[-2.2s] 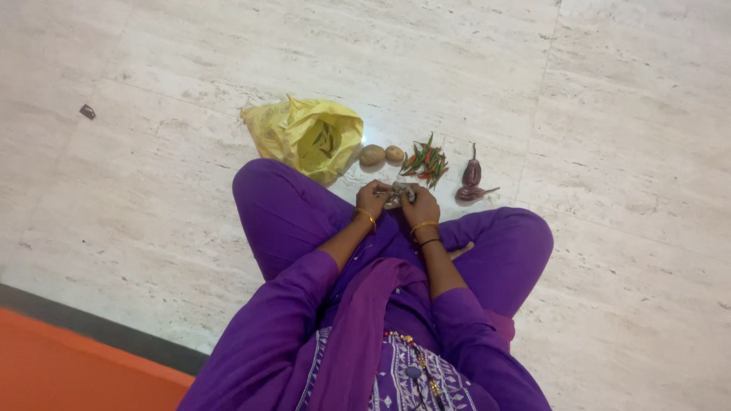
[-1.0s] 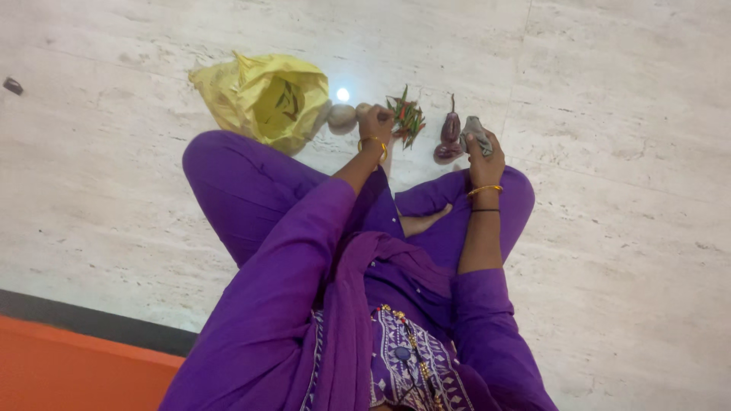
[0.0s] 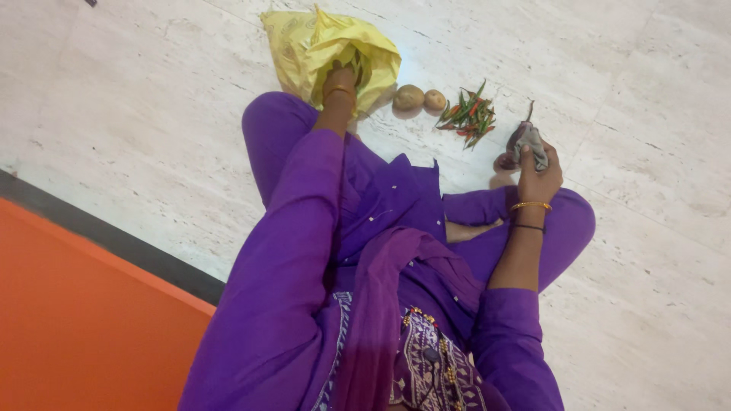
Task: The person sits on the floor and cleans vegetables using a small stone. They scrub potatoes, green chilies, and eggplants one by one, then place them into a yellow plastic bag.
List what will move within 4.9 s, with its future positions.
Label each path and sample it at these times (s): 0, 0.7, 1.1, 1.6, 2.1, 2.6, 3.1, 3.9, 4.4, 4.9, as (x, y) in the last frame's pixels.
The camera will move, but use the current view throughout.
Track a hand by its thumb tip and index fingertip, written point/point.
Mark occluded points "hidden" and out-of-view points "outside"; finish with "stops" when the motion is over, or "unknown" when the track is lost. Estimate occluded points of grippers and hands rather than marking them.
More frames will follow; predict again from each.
small grey scrubbing cloth: (531, 145) (531, 140) (527, 141) (448, 170) (460, 166) (442, 171) (442, 165) (448, 162) (452, 157) (441, 163)
single chili pepper: hidden hidden (363, 80) (429, 160) (437, 165) hidden hidden hidden hidden hidden
left hand: (350, 71)/(345, 65) (342, 62)/(344, 57) (376, 93)/(369, 78) (436, 162)/(442, 151) (438, 163)/(446, 157) (435, 153)/(445, 150) (434, 149)/(446, 147) stops
right hand: (526, 147)/(536, 142) (526, 144)/(537, 139) (520, 145)/(529, 139) (449, 173)/(451, 156) (455, 165)/(457, 153) (439, 171)/(444, 160) (440, 165)/(444, 155) (443, 162)/(451, 153) (445, 159)/(452, 151) (437, 164)/(445, 155)

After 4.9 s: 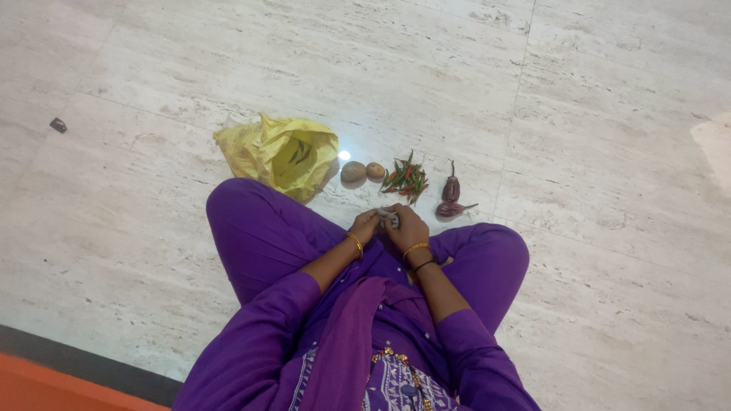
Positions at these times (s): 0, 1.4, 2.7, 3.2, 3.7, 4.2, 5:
small grey scrubbing cloth: (389, 217) (398, 217) (400, 212) (390, 223) (397, 228) (402, 223) (405, 224)
left hand: (383, 210)/(392, 206) (305, 143)/(302, 148) (306, 161)/(304, 157) (381, 222)/(382, 215) (388, 224)/(394, 220) stops
right hand: (386, 217)/(391, 210) (392, 223)/(397, 215) (394, 214)/(400, 205) (387, 225)/(390, 214) (396, 227)/(398, 219) (401, 221)/(405, 214) (401, 225)/(405, 218)

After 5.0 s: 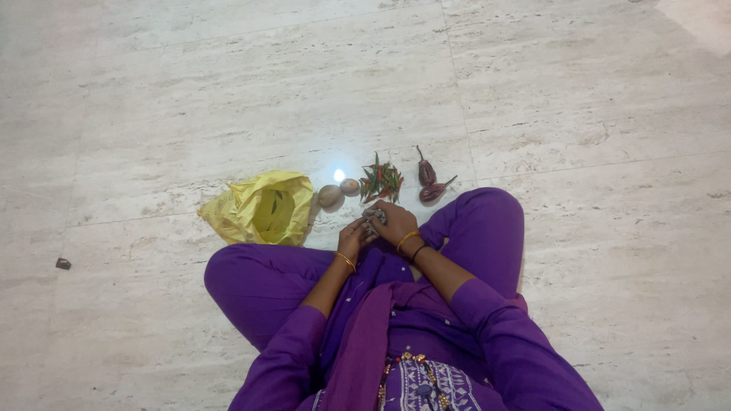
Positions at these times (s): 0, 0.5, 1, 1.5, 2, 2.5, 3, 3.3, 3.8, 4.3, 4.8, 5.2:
small grey scrubbing cloth: (375, 217) (376, 217) (381, 210) (389, 208) (386, 210) (381, 213) (374, 219) (373, 219) (372, 219) (371, 217) (340, 235) (345, 231)
left hand: (365, 223)/(370, 215) (364, 221)/(367, 217) (357, 218)/(364, 210) (360, 203)/(357, 190) (267, 218)/(265, 217) (265, 215)/(258, 212) (258, 206)/(260, 211) (264, 204)/(261, 207) (268, 210)/(266, 210) (266, 218)/(266, 215) (342, 235)/(343, 230) (348, 235)/(349, 228)
right hand: (371, 220)/(373, 211) (372, 219)/(373, 210) (377, 211)/(380, 204) (385, 207)/(385, 205) (381, 208)/(383, 207) (376, 213)/(377, 211) (368, 217)/(371, 214) (368, 218)/(371, 215) (366, 219)/(370, 215) (365, 218)/(369, 213) (338, 235)/(337, 224) (344, 232)/(342, 223)

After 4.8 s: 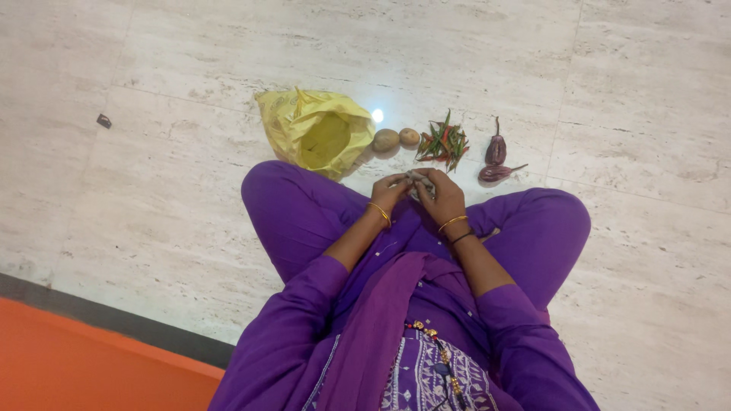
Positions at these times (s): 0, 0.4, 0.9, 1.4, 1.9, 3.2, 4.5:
small grey scrubbing cloth: (419, 183) (426, 180) (442, 174) (429, 176) (429, 185) (549, 162) (543, 181)
yellow plastic bag: (315, 130) (315, 130) (315, 130) (315, 130) (315, 130) (315, 130) (335, 130)
single chili pepper: (405, 180) (412, 178) (425, 176) (414, 183) hidden (445, 141) hidden
left hand: (408, 180)/(410, 175) (414, 182)/(416, 176) (417, 185)/(420, 176) (414, 182)/(418, 176) (414, 184)/(418, 176) (438, 144)/(442, 138) (333, 132)/(324, 111)
right hand: (418, 182)/(421, 170) (425, 181)/(426, 171) (444, 175)/(440, 160) (434, 182)/(426, 165) (433, 189)/(424, 173) (551, 168)/(547, 156) (550, 164)/(555, 155)

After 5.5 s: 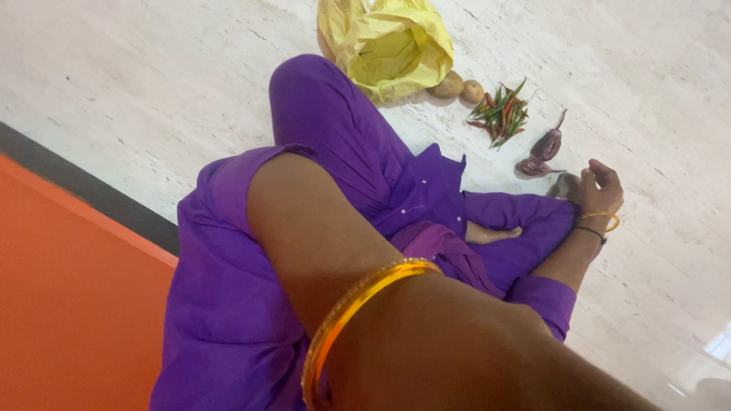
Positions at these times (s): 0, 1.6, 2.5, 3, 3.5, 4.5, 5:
yellow plastic bag: (386, 46) (408, 56) (393, 12) (409, 13) (414, 49) (418, 44) (425, 41)
larger brown potato: (448, 85) (448, 85) (456, 74) (465, 56) (450, 56) (424, 57) (424, 57)
left hand: (482, 254)/(512, 248) (394, 38)/(378, 22) (376, 30)/(355, 21) (407, 45)/(383, 45) (423, 91)/(406, 85) (398, 50)/(387, 41) (414, 55)/(398, 47)
right hand: (586, 171)/(593, 163) (558, 150)/(560, 139) (440, 89)/(455, 62) (454, 58)/(466, 46) (441, 56)/(462, 27) (463, 105)/(511, 84) (478, 106)/(489, 92)

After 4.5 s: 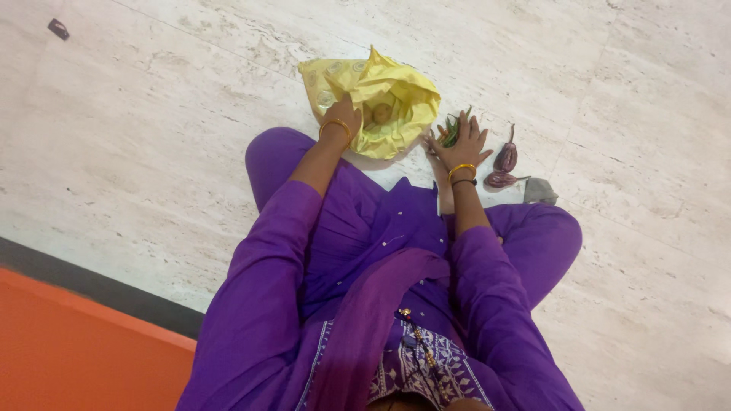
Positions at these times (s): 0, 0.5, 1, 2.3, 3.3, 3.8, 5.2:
bunch of green and red chilies: (453, 131) (450, 134) (474, 144) (388, 117) stops
few loose chilies: hidden hidden (448, 169) (442, 177) (438, 148) (425, 150) hidden
left hand: (359, 111)/(349, 107) (371, 111)/(358, 109) (370, 113)/(359, 110) (371, 112)/(360, 120) (372, 119)/(356, 126) stops
right hand: (426, 140)/(462, 114) (438, 138)/(444, 125) (469, 134)/(471, 129) (443, 164)/(452, 152) (429, 167)/(440, 136) (427, 155)/(427, 151) (502, 179)/(510, 166)

